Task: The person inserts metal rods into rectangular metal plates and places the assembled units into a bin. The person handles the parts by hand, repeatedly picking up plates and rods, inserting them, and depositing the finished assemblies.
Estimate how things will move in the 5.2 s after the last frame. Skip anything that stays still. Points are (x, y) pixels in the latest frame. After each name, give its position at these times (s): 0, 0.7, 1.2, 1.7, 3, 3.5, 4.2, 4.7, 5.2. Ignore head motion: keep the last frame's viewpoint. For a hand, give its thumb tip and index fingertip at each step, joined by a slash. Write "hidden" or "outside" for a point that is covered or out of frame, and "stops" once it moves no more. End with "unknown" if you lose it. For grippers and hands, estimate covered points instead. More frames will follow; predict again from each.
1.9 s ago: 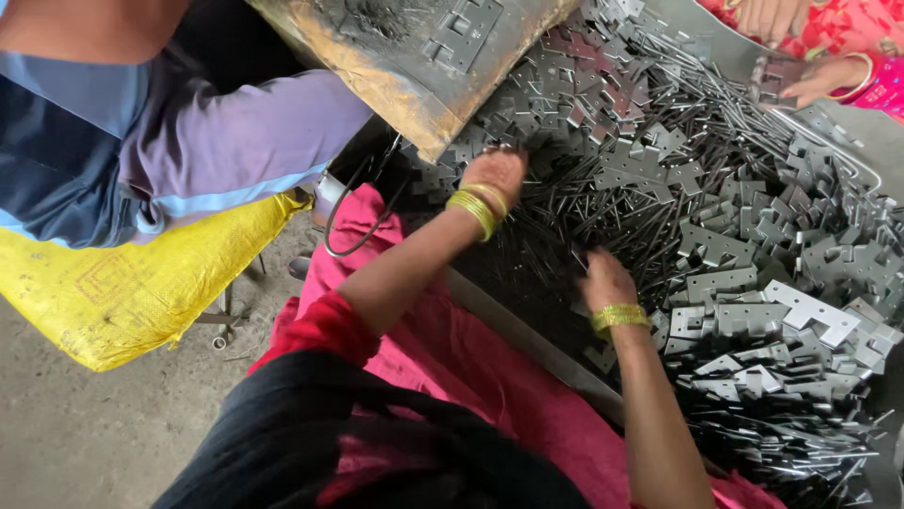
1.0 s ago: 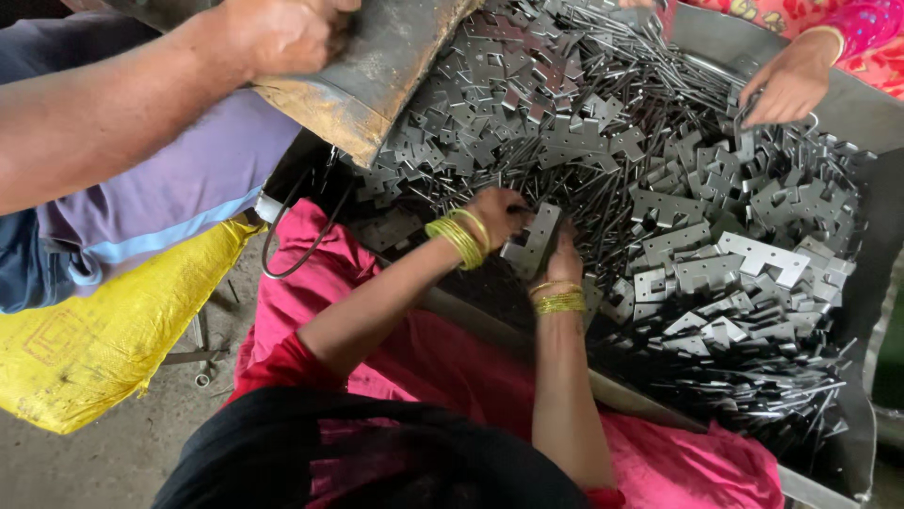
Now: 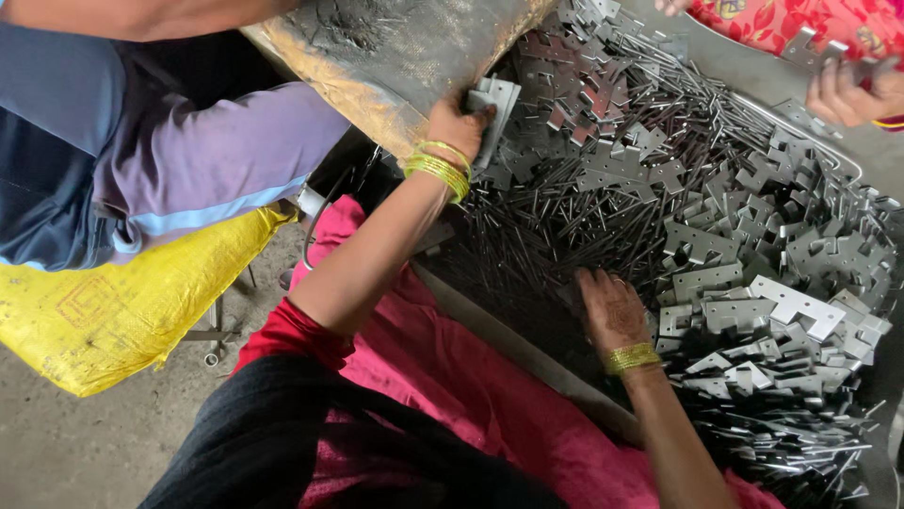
steel hinge plates with pin: (493, 116) (419, 31) (422, 31) hidden hidden hidden hidden hidden hidden
steel hinge plates with pin: hidden (550, 271) (537, 251) (578, 294) (494, 223) hidden hidden hidden hidden
steel hinge plates with pin: hidden hidden hidden hidden hidden (569, 301) (586, 241) (578, 299) (580, 299)
notched steel hinge plate: hidden hidden hidden hidden hidden (436, 239) (461, 240) (478, 241) hidden
left hand: (494, 107)/(479, 90) (451, 109)/(445, 91) (458, 213)/(458, 214) (511, 197)/(515, 176) (494, 217)/(491, 191) (424, 72)/(400, 35) (478, 230)/(496, 227) (484, 242)/(487, 236) (557, 314)/(560, 262)
right hand: (588, 303)/(581, 273) (566, 266)/(571, 250) (538, 255)/(539, 251) (598, 272)/(595, 276) (564, 252)/(576, 248) (592, 295)/(612, 285) (588, 256)/(589, 238) (583, 286)/(586, 274) (595, 281)/(585, 272)

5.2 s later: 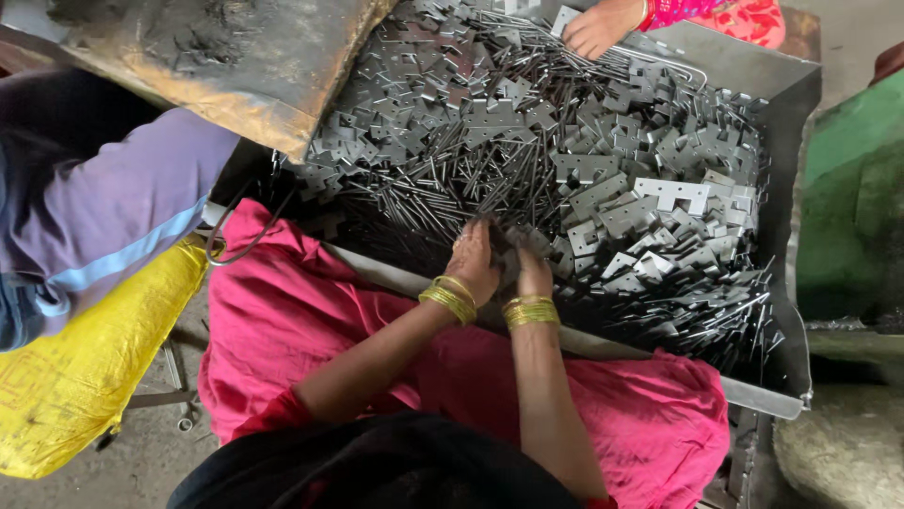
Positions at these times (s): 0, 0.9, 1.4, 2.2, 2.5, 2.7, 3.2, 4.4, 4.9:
steel hinge plates with pin: (511, 252) (447, 213) (292, 16) hidden hidden hidden hidden hidden hidden
notched steel hinge plates: hidden (554, 211) (518, 219) (515, 242) (521, 239) (519, 248) (522, 236) (552, 280) (563, 276)
left hand: (494, 271)/(484, 223) (444, 235)/(430, 204) (299, 51)/(271, 20) (341, 141)/(347, 164) (443, 166)/(433, 159) (386, 82)/(367, 44) (401, 144)/(399, 142) (499, 198)/(499, 193) (490, 190)/(487, 186)
right hand: (518, 231)/(511, 227) (538, 208)/(542, 199) (535, 226)/(529, 217) (525, 231)/(522, 223) (538, 227)/(533, 223) (535, 232)/(533, 228) (528, 225)/(529, 225) (568, 266)/(563, 259) (574, 264)/(568, 253)

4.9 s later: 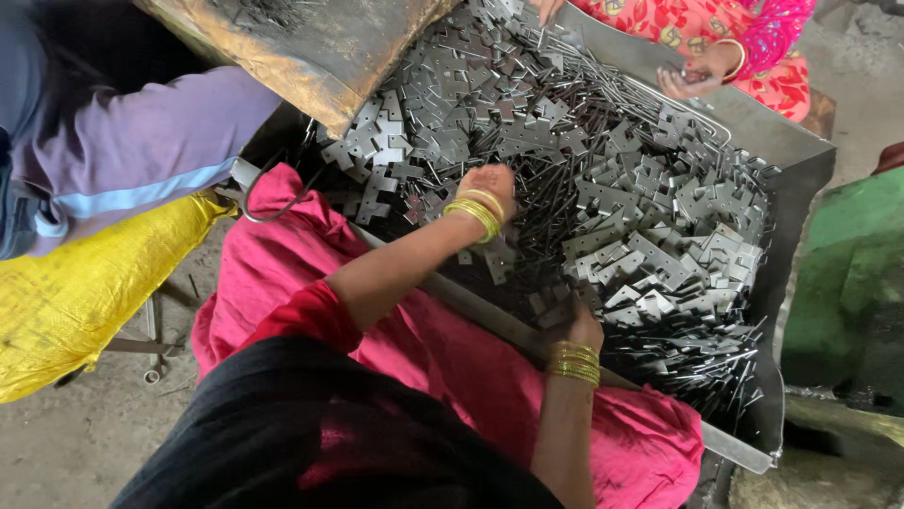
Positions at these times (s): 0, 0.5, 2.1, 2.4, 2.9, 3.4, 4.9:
steel hinge plates with pin: hidden hidden (600, 255) (662, 288) (522, 212) (619, 225) hidden
right hand: (575, 294)/(571, 282) (588, 307)/(583, 294) (596, 265)/(621, 259) (689, 296)/(694, 282) (532, 220)/(529, 214) (620, 210)/(617, 210) (627, 243)/(633, 235)

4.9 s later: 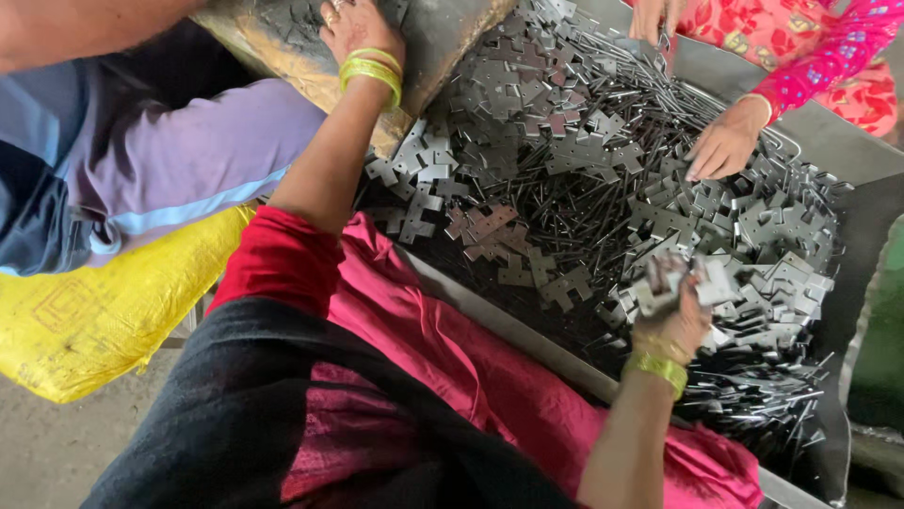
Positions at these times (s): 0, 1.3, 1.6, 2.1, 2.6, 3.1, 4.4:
steel hinge plates with pin: (684, 284) (544, 268) (505, 239) outside (434, 40) (434, 40) hidden
steel hinge plates with pin: hidden hidden hidden (641, 285) (498, 254) hidden (518, 258)
right hand: (681, 270)/(686, 260) (564, 248)/(549, 249) (665, 273)/(658, 279) (631, 292)/(643, 278) (501, 245)/(501, 237) (534, 220)/(533, 212) (629, 281)/(639, 267)

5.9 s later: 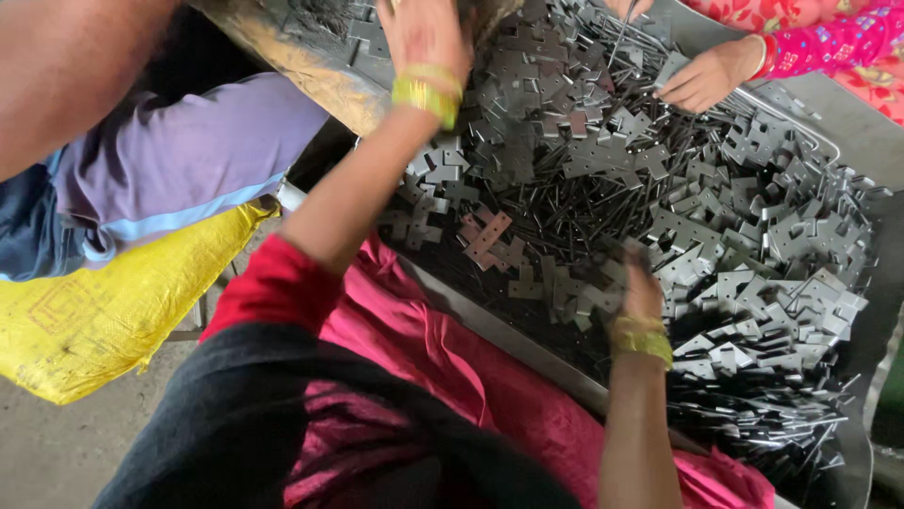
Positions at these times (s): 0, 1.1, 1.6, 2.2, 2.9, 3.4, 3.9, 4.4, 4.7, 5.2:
steel hinge plates with pin: (607, 283) (548, 261) (510, 238) (491, 200) hidden hidden hidden hidden hidden hidden
steel hinge plates with pin: hidden hidden hidden hidden (671, 255) (664, 270) (549, 265) (532, 260) (494, 237) (496, 163)
left hand: (457, 20)/(452, 10) (496, 214)/(491, 203) (500, 240)/(494, 219) (472, 207)/(462, 185) (425, 5)/outside (550, 258)/(551, 243) (519, 241)/(515, 231) (521, 260)/(520, 242) (480, 242)/(477, 216) (477, 167)/(467, 150)
right hand: (636, 247)/(618, 251) (561, 244)/(558, 239) (570, 274)/(577, 262) (564, 283)/(587, 270) (673, 260)/(675, 236) (655, 286)/(670, 268) (579, 266)/(576, 259) (627, 294)/(641, 275) (621, 302)/(623, 282) (535, 268)/(563, 249)

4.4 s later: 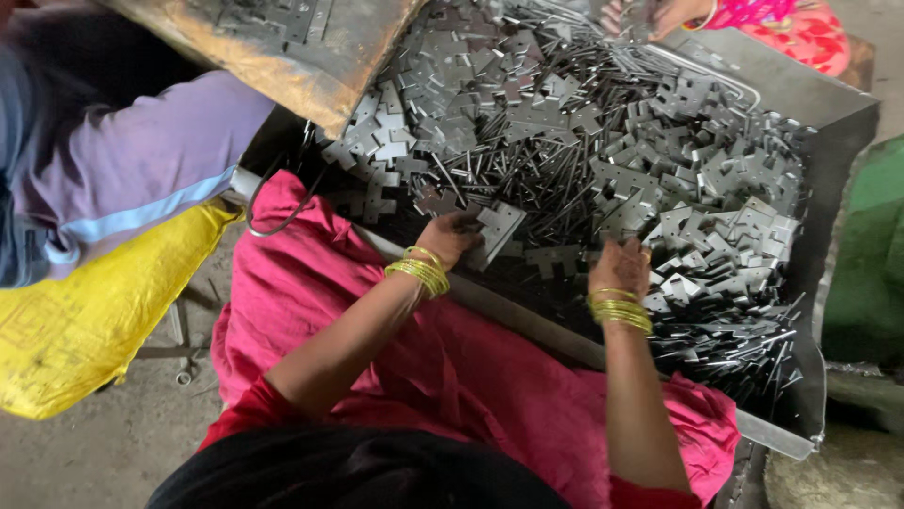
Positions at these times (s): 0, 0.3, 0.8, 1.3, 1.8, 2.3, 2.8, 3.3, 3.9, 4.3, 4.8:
steel hinge plates with pin: (494, 233) (456, 216) (446, 143) hidden hidden hidden hidden hidden hidden hidden hidden
steel hinge plates with pin: hidden hidden (507, 225) (521, 198) (667, 226) (519, 248) (468, 218) (453, 166) (313, 16) stops
notched steel hinge plates: hidden hidden hidden hidden hidden hidden hidden hidden (712, 214) (658, 270) (565, 219)
left hand: (484, 235)/(482, 219) (442, 222)/(438, 198) (428, 147)/(418, 134) (343, 15)/outside (467, 194)/(461, 184) (496, 252)/(481, 234) (453, 222)/(447, 204) (447, 172)/(436, 161) (443, 126)/(434, 108) (502, 235)/(501, 217) (471, 250)/(464, 244)
right hand: (588, 255)/(598, 234) (579, 258)/(577, 238) (500, 243)/(524, 222) (525, 211)/(524, 201) (623, 224)/(646, 209) (542, 237)/(517, 230) (575, 265)/(570, 249) (596, 278)/(623, 266) (758, 220)/(730, 195) (684, 259)/(676, 244) (570, 218)/(577, 203)

